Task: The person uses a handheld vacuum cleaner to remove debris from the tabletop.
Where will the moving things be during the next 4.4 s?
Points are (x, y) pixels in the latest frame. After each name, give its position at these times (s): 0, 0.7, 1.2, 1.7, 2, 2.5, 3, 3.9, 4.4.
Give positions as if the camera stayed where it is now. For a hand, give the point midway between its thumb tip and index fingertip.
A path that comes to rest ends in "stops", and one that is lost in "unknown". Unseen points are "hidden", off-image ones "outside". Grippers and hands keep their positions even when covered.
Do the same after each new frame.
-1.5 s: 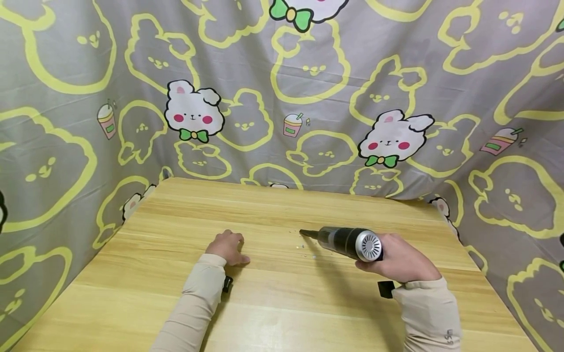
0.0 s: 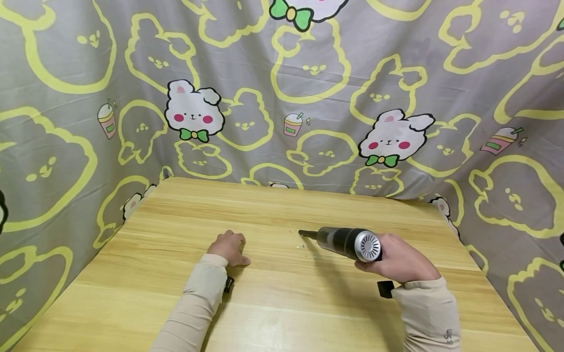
black and silver handheld vacuum cleaner: (346, 242) (346, 242) (347, 242) (342, 241) (340, 240) (338, 240) (337, 240) (335, 241) (333, 242)
right hand: (360, 263) (359, 262) (360, 263) (355, 262) (353, 261) (350, 259) (350, 260) (348, 261) (345, 261)

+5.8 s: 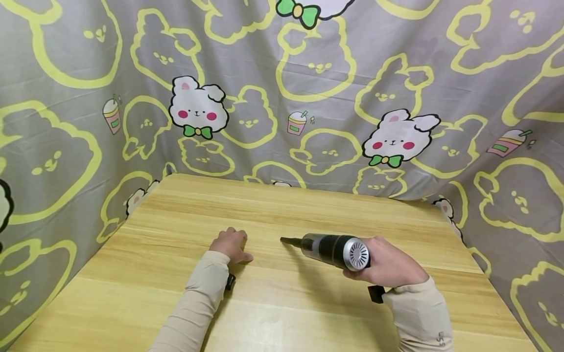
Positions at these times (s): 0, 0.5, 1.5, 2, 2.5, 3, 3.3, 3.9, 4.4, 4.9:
black and silver handheld vacuum cleaner: (330, 249) (331, 250) (341, 249) (347, 250) (351, 250) (353, 250) (353, 250) (358, 253) (363, 256) (364, 257)
right hand: (346, 269) (346, 269) (358, 269) (363, 270) (367, 272) (370, 273) (370, 272) (377, 277) (384, 280) (385, 280)

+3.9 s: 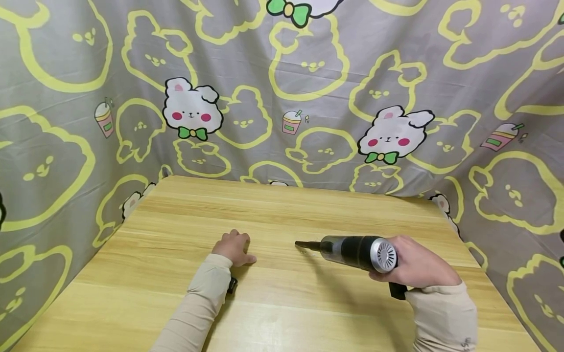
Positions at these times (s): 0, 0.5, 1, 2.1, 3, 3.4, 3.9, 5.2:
black and silver handheld vacuum cleaner: (353, 251) (359, 254) (359, 254) (367, 254) (375, 256) (376, 253) (376, 249) (372, 243)
right hand: (373, 274) (379, 277) (381, 277) (388, 276) (397, 278) (398, 276) (398, 272) (392, 267)

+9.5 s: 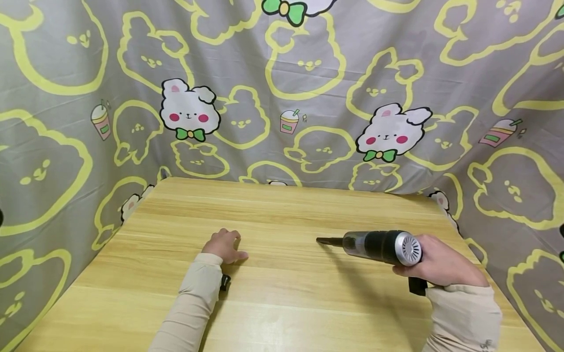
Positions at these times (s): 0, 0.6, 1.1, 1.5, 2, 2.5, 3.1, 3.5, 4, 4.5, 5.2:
black and silver handheld vacuum cleaner: (376, 245) (380, 246) (381, 247) (384, 246) (388, 248) (393, 249) (394, 251) (397, 254) (398, 256) (400, 258) (396, 254)
right hand: (398, 268) (401, 268) (403, 269) (406, 268) (411, 271) (416, 273) (419, 276) (422, 277) (425, 280) (427, 283) (421, 278)

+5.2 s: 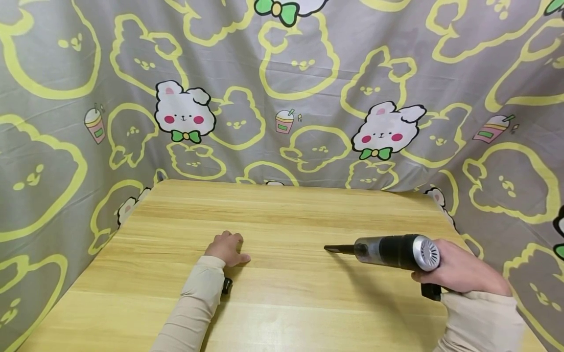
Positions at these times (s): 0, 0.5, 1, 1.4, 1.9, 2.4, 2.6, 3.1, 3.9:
black and silver handheld vacuum cleaner: (391, 251) (379, 227) (368, 204) (369, 198) (371, 200) (363, 200) (348, 207) (324, 236) (321, 249)
left hand: (246, 252) (244, 251) (233, 243) (241, 240) (253, 242) stops
right hand: (416, 275) (393, 247) (371, 225) (367, 219) (366, 219) (361, 221) (353, 228) (333, 256) (332, 269)

